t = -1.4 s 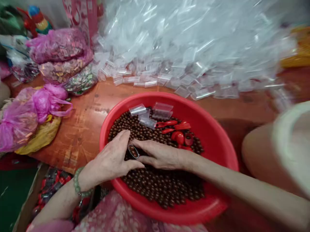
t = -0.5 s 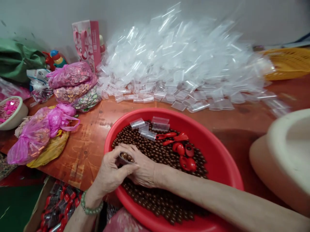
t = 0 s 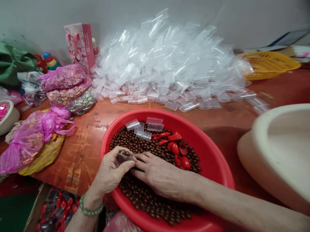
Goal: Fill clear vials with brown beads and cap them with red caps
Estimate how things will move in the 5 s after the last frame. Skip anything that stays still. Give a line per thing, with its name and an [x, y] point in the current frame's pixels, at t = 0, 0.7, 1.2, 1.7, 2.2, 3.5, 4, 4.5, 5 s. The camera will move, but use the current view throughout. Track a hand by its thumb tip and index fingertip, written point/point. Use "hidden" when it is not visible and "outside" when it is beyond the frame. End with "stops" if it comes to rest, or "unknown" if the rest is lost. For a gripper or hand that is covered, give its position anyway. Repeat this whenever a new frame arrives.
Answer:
clear plastic vial: [125, 157] [132, 168] [135, 160] [136, 168] [135, 166] [140, 167] [136, 168] stops
red flip cap: hidden hidden hidden [166, 151] [151, 167] [153, 151] [139, 159] [139, 158] [144, 160]
left hand: [135, 161]/[133, 157] [143, 172]/[143, 167] [150, 166]/[144, 161] [158, 173]/[154, 167] [152, 168]/[148, 163] [152, 172]/[152, 166] [149, 174]/[150, 173] [151, 168]/[150, 172] [155, 173]/[150, 175]
right hand: [139, 180]/[131, 175] [173, 161]/[162, 162] [164, 142]/[163, 148] [162, 135]/[159, 132] [161, 172]/[146, 166] [158, 155]/[149, 147] [143, 161]/[135, 156] [138, 176]/[133, 150] [143, 169]/[137, 156]

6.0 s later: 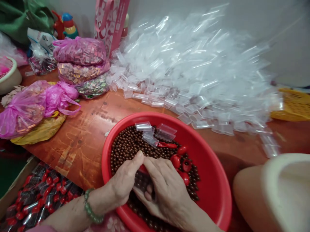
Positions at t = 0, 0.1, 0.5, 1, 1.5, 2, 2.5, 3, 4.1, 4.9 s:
clear plastic vial: [141, 180] [140, 181] [128, 176] [100, 155] [81, 141] stops
red flip cap: [144, 169] [140, 169] [130, 166] [103, 155] [84, 148] stops
clear plastic vial: [143, 126] [143, 126] [143, 126] [136, 127] [132, 138] [127, 152] [126, 150] hidden [144, 180] [137, 165]
right hand: [139, 181]/[139, 157] [141, 183]/[138, 159] [134, 174]/[128, 151] [140, 130]/[140, 122] [131, 152]/[116, 143] [123, 165]/[123, 152] [126, 159]/[122, 149] [129, 143]/[126, 148] [155, 203]/[136, 176] [145, 175]/[153, 178]

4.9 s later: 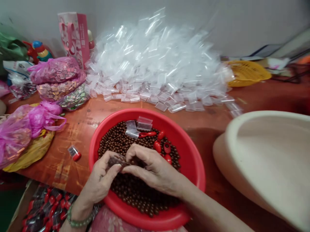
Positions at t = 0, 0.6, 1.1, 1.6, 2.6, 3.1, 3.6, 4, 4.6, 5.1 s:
clear plastic vial: [116, 161] [112, 155] [131, 171] [125, 165] [131, 171] [126, 171] [126, 168] [132, 170] [130, 170] [129, 170]
red flip cap: hidden [157, 142] [155, 152] [143, 160] [130, 164] [127, 162] [127, 160] [133, 163] stops
left hand: [122, 164]/[123, 163] [117, 158]/[114, 150] [141, 172]/[138, 168] [140, 166]/[133, 161] [142, 177]/[148, 164] [144, 177]/[139, 177] [142, 172]/[137, 178] [143, 178]/[143, 173] [143, 177]/[144, 175] [147, 176]/[141, 178]
right hand: [123, 168]/[130, 168] [156, 146]/[157, 144] [158, 145]/[158, 137] [153, 162]/[145, 156] [136, 167]/[124, 162] [128, 179]/[122, 153] [127, 182]/[121, 154] [135, 165]/[124, 160] [131, 171]/[127, 158] [125, 181]/[125, 155]

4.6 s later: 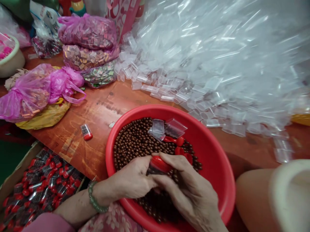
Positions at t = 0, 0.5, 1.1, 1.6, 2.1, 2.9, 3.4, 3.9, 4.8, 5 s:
clear plastic vial: [156, 170] [158, 171] [163, 173] [166, 173] [166, 174] [164, 180] [151, 175] [154, 179] [86, 123] [87, 123]
red flip cap: [160, 164] [162, 164] [168, 164] [171, 165] [176, 170] [168, 168] [156, 163] [156, 167] [88, 118] [91, 118]
left hand: [171, 184]/[172, 181] [193, 190]/[169, 184] [182, 179]/[173, 188] [178, 164]/[171, 186] [177, 180]/[177, 189] [177, 172]/[174, 187] [158, 147]/[162, 178] [157, 147]/[162, 179] [95, 119]/[90, 116] [95, 120]/[89, 113]
right hand: [156, 172]/[158, 158] [147, 179]/[158, 154] [151, 178]/[167, 152] [163, 184]/[167, 157] [178, 172]/[177, 166] [149, 177]/[163, 155] [143, 176]/[156, 151] [143, 179]/[151, 156] [157, 134]/[159, 134] [151, 134]/[152, 125]

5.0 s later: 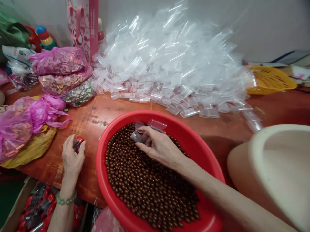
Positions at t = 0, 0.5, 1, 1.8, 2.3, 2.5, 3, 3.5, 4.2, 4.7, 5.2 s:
clear plastic vial: [141, 131] [142, 166] [140, 166] [135, 165] [142, 178] [142, 170] [132, 163] [127, 165] [142, 173] [138, 169] [139, 170]
red flip cap: hidden hidden hidden hidden hidden hidden hidden [168, 148] [172, 160] [165, 169] [160, 171]
left hand: [83, 142]/[76, 136] [122, 170]/[125, 159] [145, 178]/[142, 174] [146, 175]/[147, 169] [147, 182]/[148, 174] [152, 177]/[152, 169] [146, 172]/[142, 161] [147, 178]/[142, 164] [169, 181]/[151, 166] [163, 175]/[149, 165] [159, 176]/[151, 168]
right hand: [138, 142]/[137, 132] [144, 171]/[142, 165] [136, 173]/[141, 173] [147, 174]/[145, 178] [184, 147]/[178, 150] [168, 148]/[172, 150] [168, 151]/[169, 152] [167, 154]/[166, 155] [168, 160]/[170, 144] [172, 173]/[157, 149] [159, 174]/[151, 156]

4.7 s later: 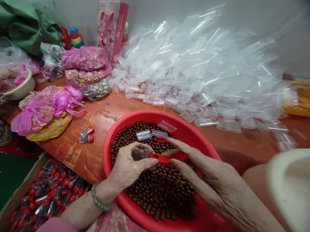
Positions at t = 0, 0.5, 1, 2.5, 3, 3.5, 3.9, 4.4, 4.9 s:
clear plastic vial: [142, 153] [143, 154] [147, 163] [145, 157] [143, 160] [144, 176] [140, 172] [142, 169] [138, 167]
red flip cap: [167, 158] [162, 161] [163, 151] [159, 146] [162, 148] [155, 166] [168, 171] [147, 161] [142, 160]
left hand: [165, 161]/[153, 154] [161, 162]/[155, 156] [165, 170]/[157, 171] [148, 163]/[160, 162] [157, 170]/[160, 161] [159, 186]/[163, 179] [153, 182]/[158, 175] [153, 179]/[162, 172] [152, 175]/[153, 173]
right hand: [173, 162]/[163, 140] [161, 164]/[157, 148] [163, 154]/[159, 144] [163, 149]/[162, 141] [162, 152]/[164, 143] [160, 172]/[154, 164] [174, 181]/[175, 173] [151, 168]/[147, 160] [134, 179]/[139, 156]

